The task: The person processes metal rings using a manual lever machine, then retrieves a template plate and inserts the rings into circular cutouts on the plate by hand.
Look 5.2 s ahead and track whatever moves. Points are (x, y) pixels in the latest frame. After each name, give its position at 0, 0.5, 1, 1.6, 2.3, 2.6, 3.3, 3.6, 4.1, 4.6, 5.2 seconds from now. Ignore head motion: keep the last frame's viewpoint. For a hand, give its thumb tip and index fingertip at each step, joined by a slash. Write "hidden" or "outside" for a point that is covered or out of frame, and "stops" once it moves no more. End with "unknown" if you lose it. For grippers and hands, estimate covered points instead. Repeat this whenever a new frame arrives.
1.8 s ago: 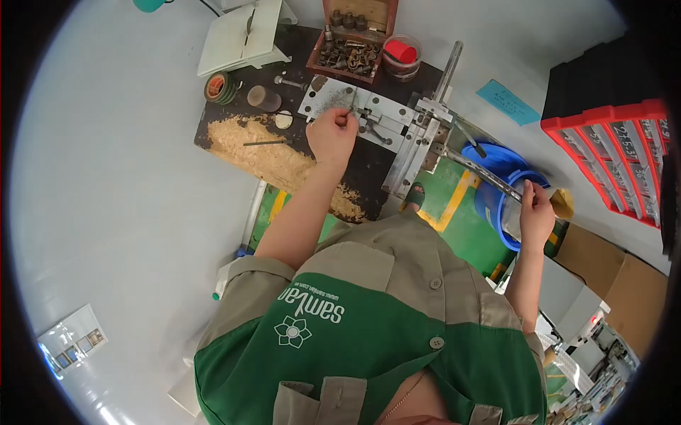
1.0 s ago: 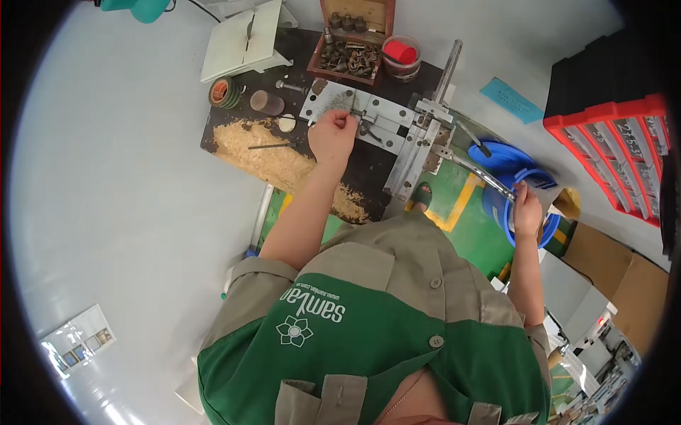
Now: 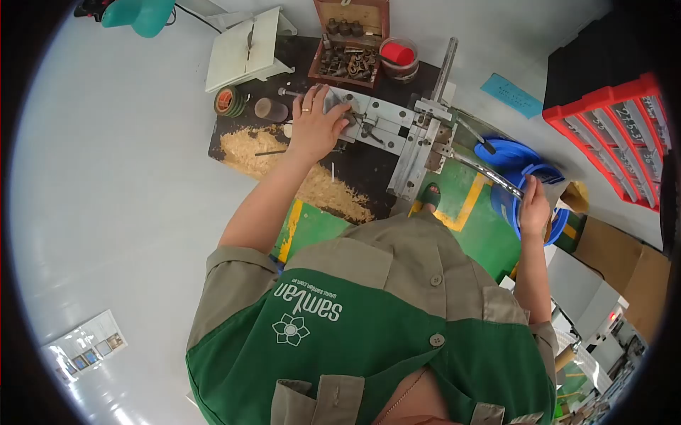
long bent metal strip: (352, 110) (346, 116) (345, 113) (337, 112) (347, 107) (351, 105) (257, 95) (209, 143) (252, 146) (259, 136) (259, 136)
dark metal strip: (271, 152) (271, 152) (271, 152) (271, 152) (271, 152) (271, 152) (271, 152) (271, 152) (271, 152) (270, 150) (304, 155)
left hand: (345, 120)/(347, 105) (340, 120)/(344, 108) (337, 109)/(343, 107) (357, 124)/(345, 125) (348, 122)/(344, 122) (345, 120)/(340, 120) (307, 120)/(314, 120) (258, 155)/(260, 154) (263, 148)/(262, 144) (280, 156)/(278, 152) (311, 138)/(317, 133)
right hand: (531, 176)/(525, 176) (528, 179)/(522, 181) (534, 176)/(529, 174) (528, 178)/(525, 177) (536, 174)/(538, 171) (529, 176)/(529, 177) (537, 174)/(540, 172) (527, 175)/(528, 179) (527, 174)/(527, 178) (528, 176)/(527, 182) (535, 176)/(537, 181)

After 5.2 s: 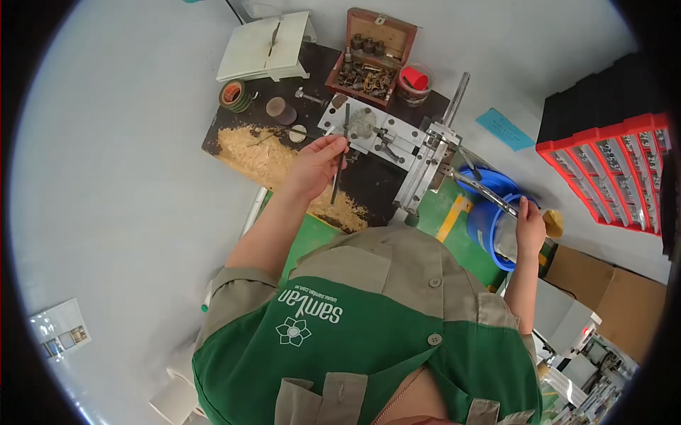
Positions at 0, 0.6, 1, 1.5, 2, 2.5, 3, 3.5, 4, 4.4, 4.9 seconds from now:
dark metal strip: (340, 154) (336, 137) (333, 124) (335, 120) (354, 125) (367, 132) (372, 133) (374, 124) (382, 114) (384, 117) (377, 122)
left hand: (338, 141)/(343, 137) (325, 127)/(322, 123) (323, 123)/(319, 120) (315, 118)/(316, 120) (340, 128)/(339, 127) (334, 140)/(339, 138) (340, 153)/(337, 150) (350, 146)/(350, 144) (361, 143)/(356, 139) (363, 143)/(360, 140) (369, 136)/(363, 135)

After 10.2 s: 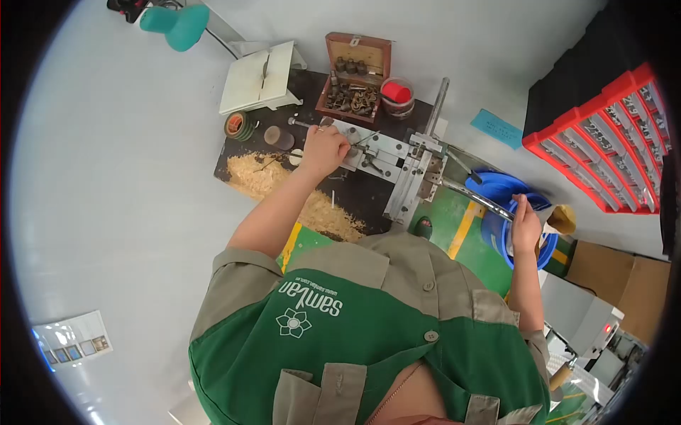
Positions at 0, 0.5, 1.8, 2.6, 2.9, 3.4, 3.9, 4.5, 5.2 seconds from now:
dark metal strip: (363, 140) (329, 121) (281, 170) stops
small steel die pin: hidden hidden (357, 148) (357, 148) (357, 148) (357, 146) (346, 98) (363, 103) (365, 101)
left hand: (346, 147)/(344, 146) (312, 160)/(322, 164) (331, 180)/(333, 173) (358, 186)/(348, 185) (341, 178)/(335, 174) (352, 146)/(353, 138) (342, 99)/(342, 95) (360, 103)/(360, 100) (361, 101)/(362, 100)

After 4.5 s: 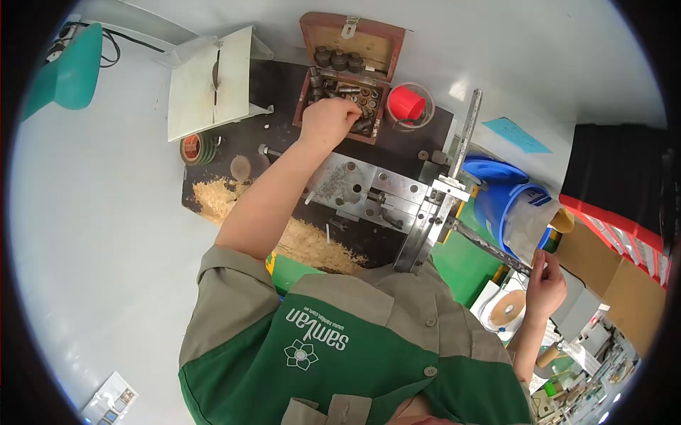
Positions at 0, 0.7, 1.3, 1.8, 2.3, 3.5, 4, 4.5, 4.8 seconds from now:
machine lever handle: (493, 249) (494, 249) (495, 249) (496, 249) (497, 246) (501, 245) (504, 244) (500, 226) (502, 238)
cylindrical steel die: (315, 80) (315, 80) (315, 80) (316, 77) (337, 165) (355, 194) stops
left hand: (356, 116)/(355, 110) (357, 114)/(358, 111) (352, 123)/(355, 114) (325, 84)/(305, 77) (332, 174)/(326, 154) (361, 235)/(325, 216) (322, 226)/(342, 222) (323, 231)/(341, 234) (56, 196)/(51, 171)

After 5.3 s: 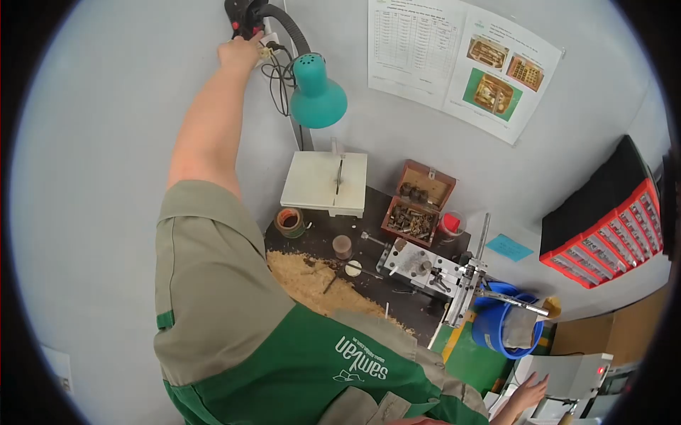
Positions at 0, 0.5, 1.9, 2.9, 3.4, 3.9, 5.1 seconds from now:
dark metal strip: (333, 279) (333, 279) (422, 267) (430, 267) stops

